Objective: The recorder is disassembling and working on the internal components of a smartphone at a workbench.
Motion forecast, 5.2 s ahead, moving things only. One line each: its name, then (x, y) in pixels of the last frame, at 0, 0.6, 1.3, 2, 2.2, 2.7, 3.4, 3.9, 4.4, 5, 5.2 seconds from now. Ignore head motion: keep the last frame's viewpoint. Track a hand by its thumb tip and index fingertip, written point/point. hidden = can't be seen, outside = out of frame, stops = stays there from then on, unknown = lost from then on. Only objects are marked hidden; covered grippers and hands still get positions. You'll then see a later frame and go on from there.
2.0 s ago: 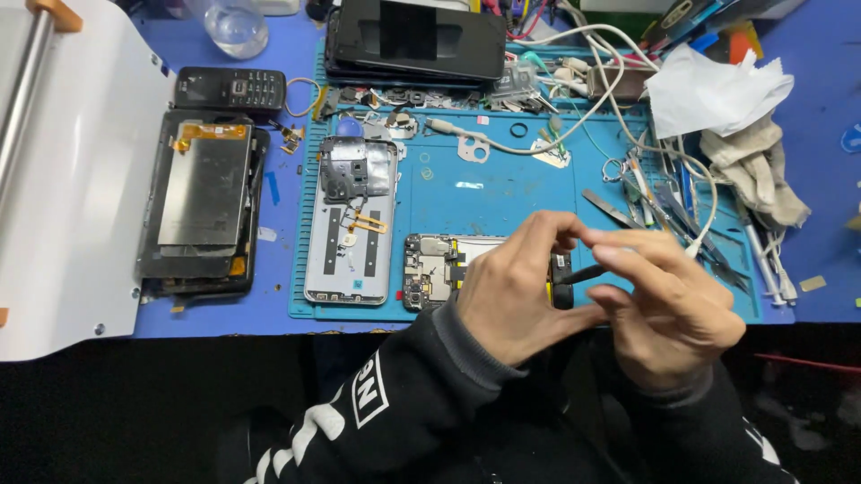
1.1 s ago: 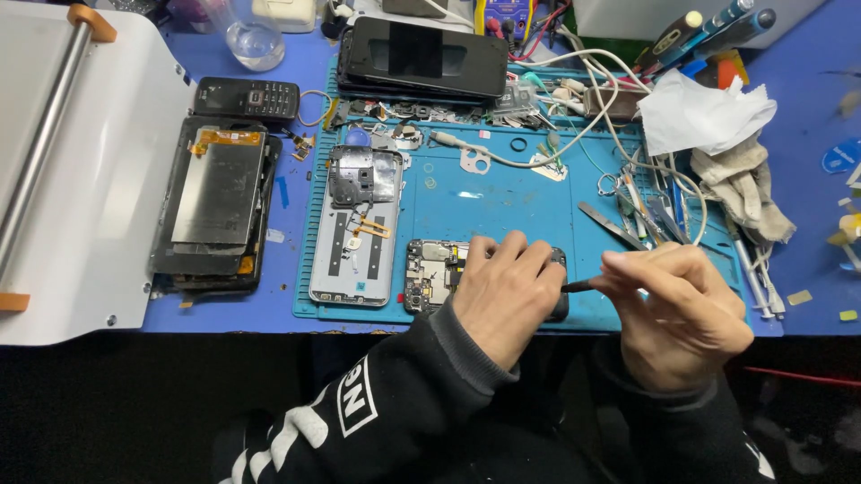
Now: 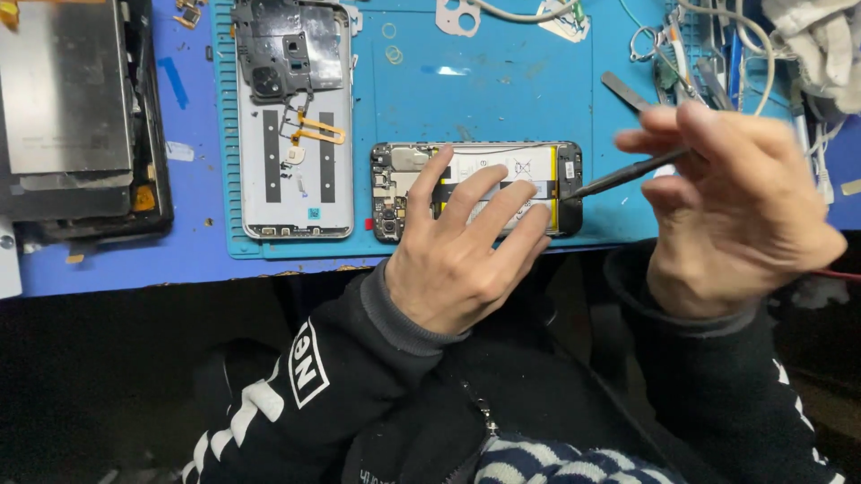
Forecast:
dark precision screwdriver: (646, 165) (639, 172) (665, 154) (643, 171) (629, 156) (627, 165) (642, 165) (645, 168) (631, 159) (632, 154) (637, 156)
left hand: (539, 236)/(534, 209) (537, 236)/(530, 209) (534, 236)/(528, 212) (568, 217)/(577, 166) (597, 188)/(595, 153) (619, 197)/(596, 142) (620, 192)/(604, 160) (570, 236)/(565, 186) (568, 236)/(561, 180) (555, 243)/(548, 190) (553, 238)/(544, 190)
right hand: (671, 163)/(694, 118) (668, 150)/(691, 116) (697, 149)/(748, 111) (621, 175)/(678, 124) (620, 161)/(678, 101) (627, 159)/(653, 113) (650, 157)/(679, 104) (656, 152)/(685, 108) (652, 146)/(674, 93) (661, 135)/(677, 100) (660, 143)/(678, 112)

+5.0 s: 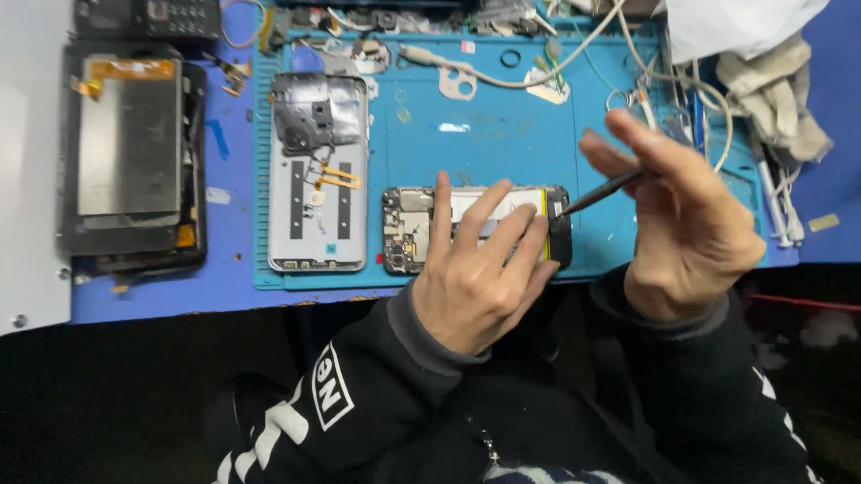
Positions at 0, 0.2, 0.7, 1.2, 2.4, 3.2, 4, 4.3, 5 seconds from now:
dark precision screwdriver: (611, 187) (625, 193) (635, 203) (665, 189) (619, 177) (590, 173) (636, 182) (636, 196) (623, 182)
left hand: (547, 269)/(538, 221) (545, 265)/(535, 220) (545, 266)/(533, 219) (542, 266)/(530, 219) (550, 260)/(542, 210) (587, 199)/(592, 146) (558, 258)/(548, 220) (553, 257)/(539, 224) (547, 258)/(537, 222)
right hand: (635, 171)/(646, 141) (634, 177)/(648, 151) (645, 173)/(673, 136) (662, 178)/(713, 148) (627, 161)/(647, 125) (614, 154)/(630, 115) (661, 153)/(678, 124) (645, 163)/(670, 131) (637, 137)/(651, 103)

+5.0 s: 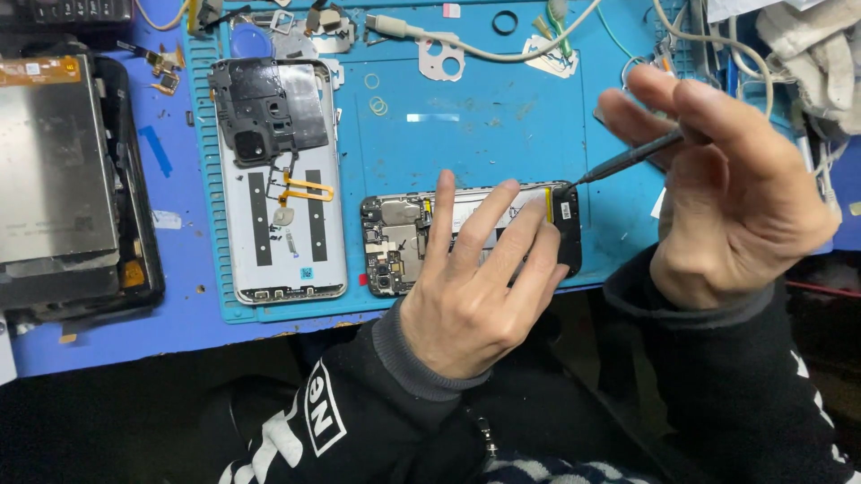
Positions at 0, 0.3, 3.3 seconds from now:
dark precision screwdriver: (643, 151) (645, 149) (667, 236)

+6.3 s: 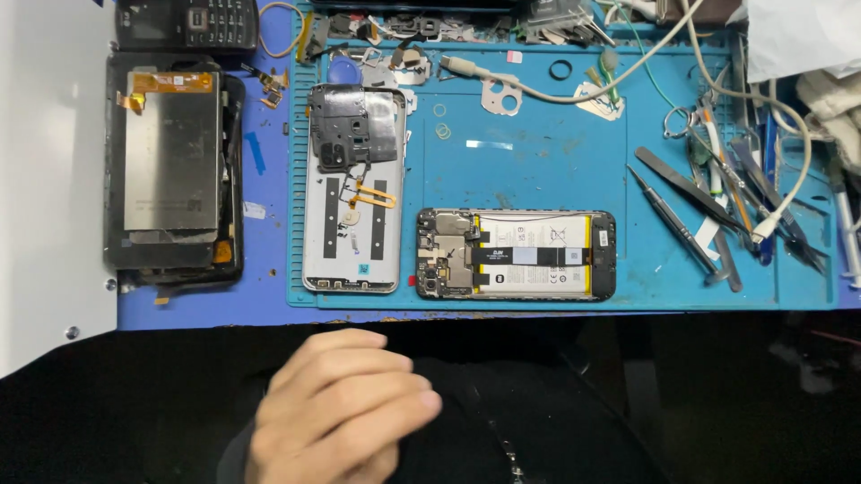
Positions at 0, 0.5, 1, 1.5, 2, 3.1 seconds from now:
dark precision screwdriver: (673, 221) (673, 221) (673, 221) (622, 184) (764, 224) (627, 178)
left hand: (412, 403)/(428, 386) (526, 451)/(550, 435) (503, 306)/(529, 267) (545, 270)/(559, 234) (550, 278)/(550, 250) (582, 266)/(579, 202)

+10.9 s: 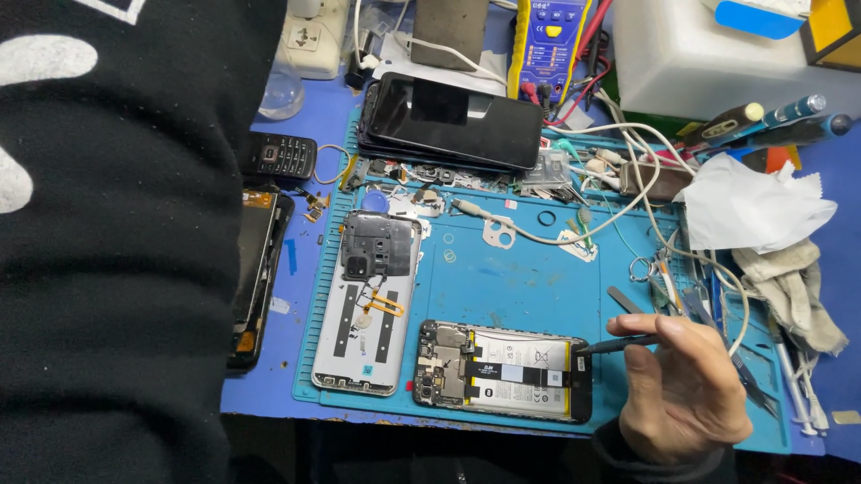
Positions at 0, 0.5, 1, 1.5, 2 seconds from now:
dark precision screwdriver: (622, 343) (617, 343) (610, 345) (611, 344) (643, 351)
right hand: (637, 337)/(672, 323) (629, 340)/(668, 317) (627, 334)/(645, 317) (640, 339)/(639, 306) (655, 356)/(703, 337)

